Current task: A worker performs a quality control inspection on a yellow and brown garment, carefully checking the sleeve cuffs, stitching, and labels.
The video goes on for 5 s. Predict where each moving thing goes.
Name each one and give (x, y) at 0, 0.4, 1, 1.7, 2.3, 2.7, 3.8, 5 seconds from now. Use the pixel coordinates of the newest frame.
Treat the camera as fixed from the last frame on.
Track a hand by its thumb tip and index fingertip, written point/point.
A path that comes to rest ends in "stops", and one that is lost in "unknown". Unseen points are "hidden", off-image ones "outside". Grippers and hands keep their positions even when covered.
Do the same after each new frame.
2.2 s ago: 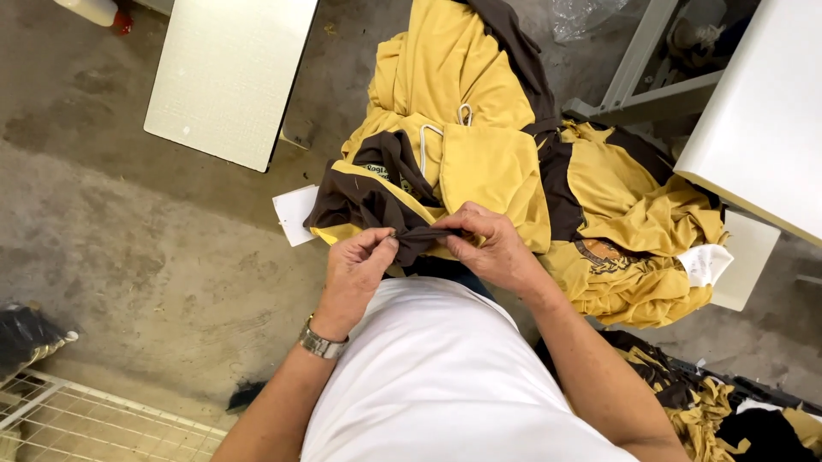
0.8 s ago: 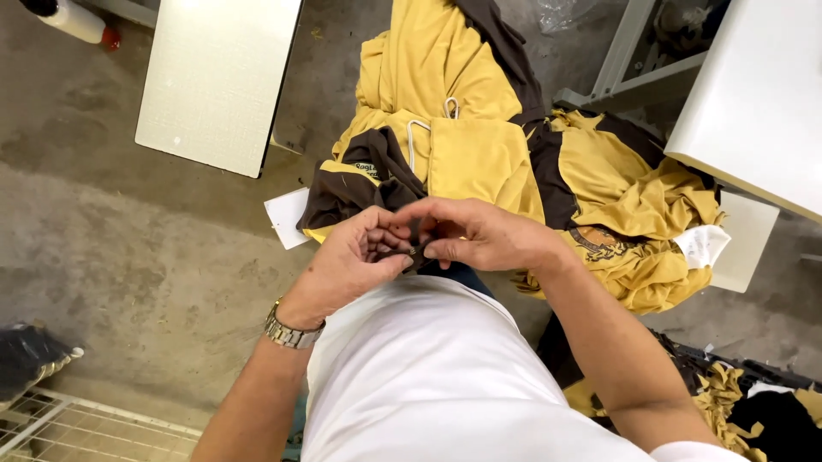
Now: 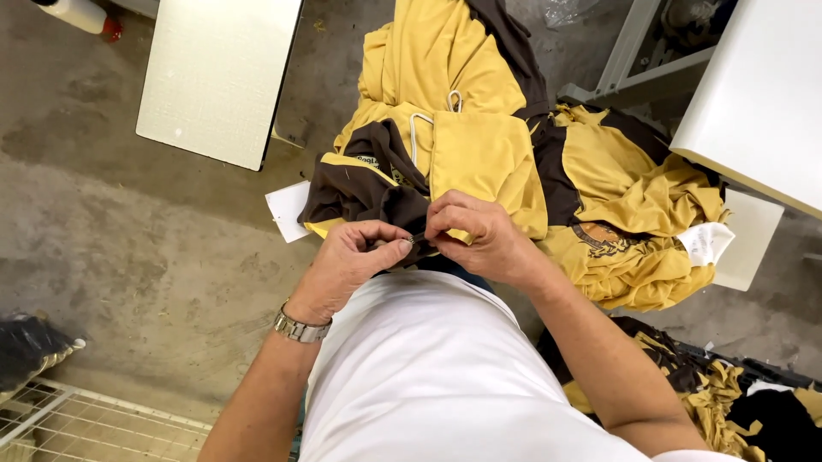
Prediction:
left hand: (411, 243)/(413, 235) (413, 246)/(411, 236) (408, 245)/(404, 231) (392, 226)/(395, 216) (403, 230)/(405, 223) (407, 230)/(408, 224) (405, 225)/(408, 231) (342, 213)/(337, 205)
right hand: (428, 239)/(425, 236) (438, 238)/(428, 227) (433, 244)/(426, 241) (433, 229)/(420, 217) (428, 223)/(418, 211) (419, 231)/(411, 217) (419, 213)/(414, 205) (426, 225)/(419, 225)

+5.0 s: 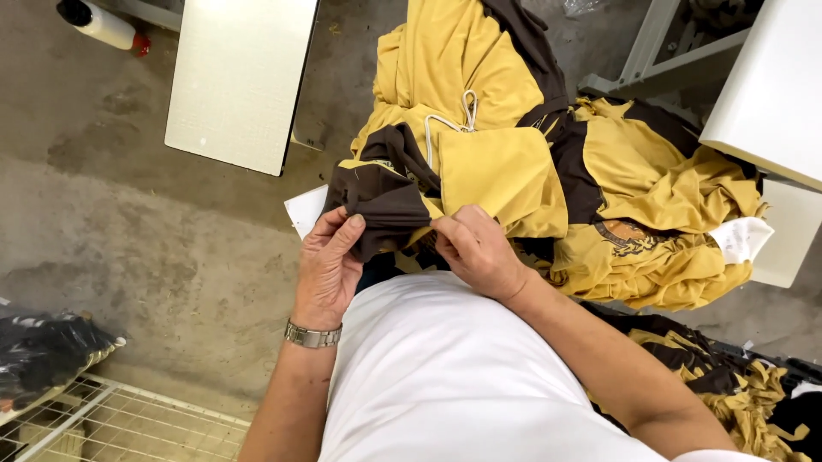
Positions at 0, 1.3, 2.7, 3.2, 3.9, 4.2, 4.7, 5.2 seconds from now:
left hand: (358, 219)/(353, 211) (340, 212)/(366, 215) (405, 249)/(401, 217) (404, 238)/(404, 229) (400, 241)/(402, 233) (401, 241)/(402, 229) (400, 241)/(404, 231) (387, 230)/(395, 232)
right hand: (441, 229)/(434, 229) (450, 243)/(444, 232) (416, 212)/(419, 214) (415, 211)/(421, 215) (413, 212)/(417, 215) (414, 211)/(416, 214) (415, 213)/(417, 216) (415, 228)/(416, 220)

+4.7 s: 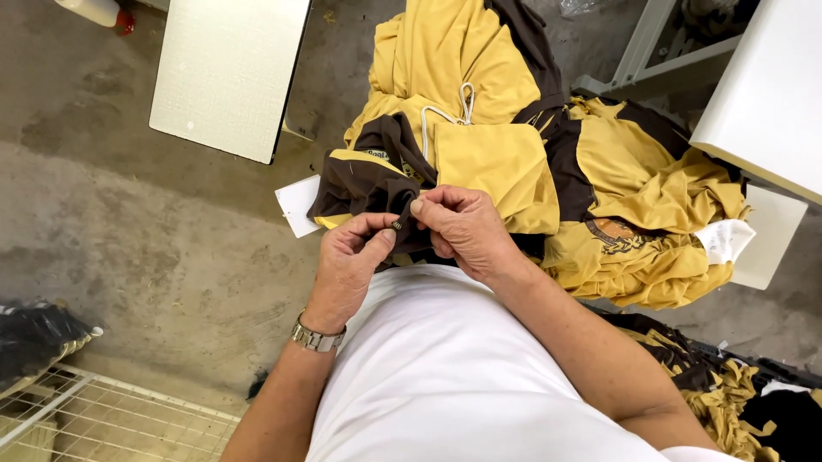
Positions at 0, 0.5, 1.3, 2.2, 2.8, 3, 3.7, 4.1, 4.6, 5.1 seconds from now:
left hand: (396, 231)/(400, 221) (382, 219)/(390, 222) (371, 225)/(386, 226) (370, 212)/(378, 217) (391, 233)/(390, 207) (398, 232)/(394, 205) (402, 228)/(397, 199) (426, 249)/(443, 223) (420, 234)/(426, 229) (419, 225)/(423, 228)
right hand: (412, 203)/(414, 206) (412, 218)/(413, 210) (425, 236)/(421, 227) (454, 227)/(450, 213) (451, 227)/(449, 213) (451, 226)/(451, 212) (452, 236)/(454, 220) (446, 220)/(416, 183) (438, 233)/(428, 227) (445, 233)/(436, 219)

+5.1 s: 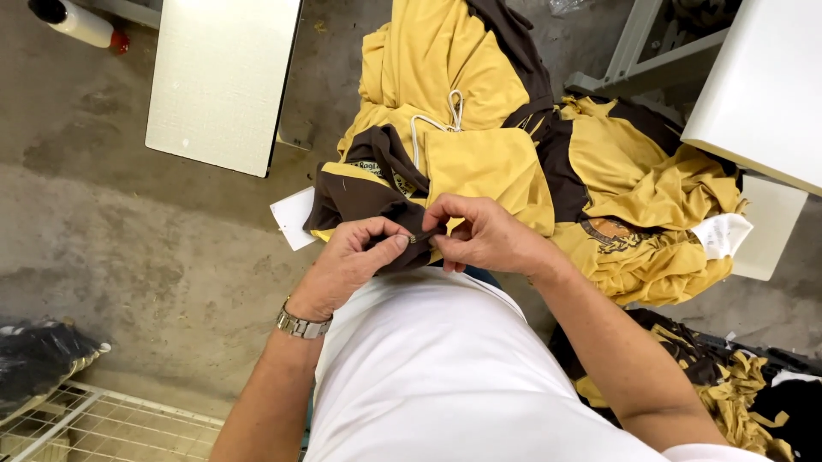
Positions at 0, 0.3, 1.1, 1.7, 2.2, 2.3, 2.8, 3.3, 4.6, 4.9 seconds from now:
yellow and brown shirt: (417, 203) (417, 204) (418, 204) (417, 204) (415, 208) (415, 211) (406, 217) (412, 220) (419, 261) (422, 250)
left hand: (408, 239)/(413, 241) (404, 243)/(406, 243) (416, 249)/(414, 243) (404, 243)/(407, 238) (357, 263)/(360, 253) (354, 262)/(354, 252) (345, 225)/(345, 228) (394, 267)/(378, 251) (312, 289)/(330, 291) (349, 266)/(325, 267)
right hand: (435, 245)/(425, 232) (436, 242)/(428, 235) (423, 245)/(420, 243) (429, 246)/(427, 245) (452, 241)/(445, 235) (451, 245)/(444, 238) (438, 280)/(422, 279) (435, 290)/(418, 292) (529, 310)/(502, 328) (579, 259)/(523, 272)

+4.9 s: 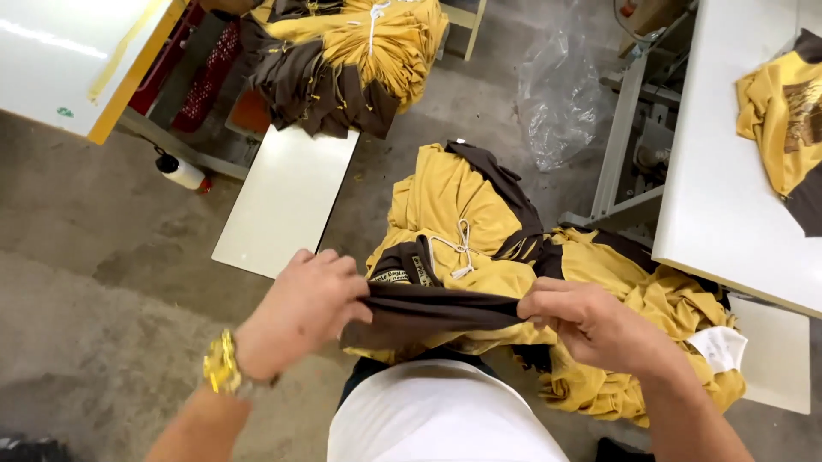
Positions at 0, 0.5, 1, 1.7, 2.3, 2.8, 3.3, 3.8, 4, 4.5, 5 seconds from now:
yellow and brown shirt: (439, 314) (442, 312) (437, 313) (440, 302) (447, 295) (448, 294) (445, 299) stops
left hand: (385, 327)/(366, 329) (386, 300)/(393, 296) (382, 304)/(391, 285) (347, 241)/(350, 246) (376, 255)/(376, 250) (435, 305)/(439, 304) (437, 318)/(439, 310) (430, 317)/(432, 312) (429, 320)/(425, 321) (449, 325)/(451, 320) (443, 323)/(445, 319)
right hand: (557, 323)/(515, 330) (522, 304)/(508, 300) (513, 313)/(500, 305) (483, 307)/(469, 309) (467, 301)/(464, 304) (465, 304)/(462, 311) (467, 312)/(461, 311) (465, 319)/(459, 316) (466, 319)/(459, 319) (464, 315)/(457, 316) (464, 301)/(453, 289)

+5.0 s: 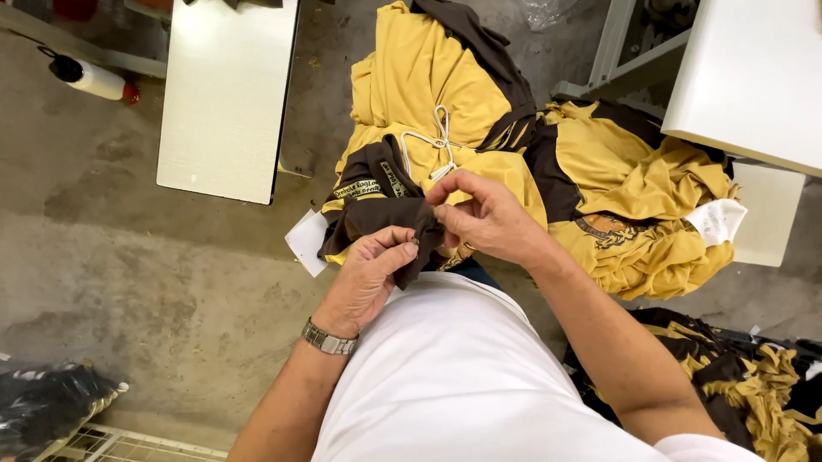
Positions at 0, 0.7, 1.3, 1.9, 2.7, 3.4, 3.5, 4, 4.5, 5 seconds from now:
yellow and brown shirt: (419, 221) (429, 220) stops
left hand: (417, 246)/(419, 241) (436, 252)/(436, 218) (441, 232)/(446, 228) (440, 229)/(443, 233) (445, 236)/(447, 228) (424, 230)/(431, 223) (428, 234)/(433, 224) (416, 245)/(423, 235) (424, 248)/(435, 237) (415, 228)/(412, 233)
right hand: (439, 219)/(425, 205) (445, 255)/(441, 234) (473, 239)/(459, 235) (466, 226)/(456, 224) (459, 232)/(457, 233) (460, 240)/(460, 224) (460, 240)/(462, 224) (472, 239)/(463, 230) (468, 243)/(457, 233) (447, 249)/(441, 239)

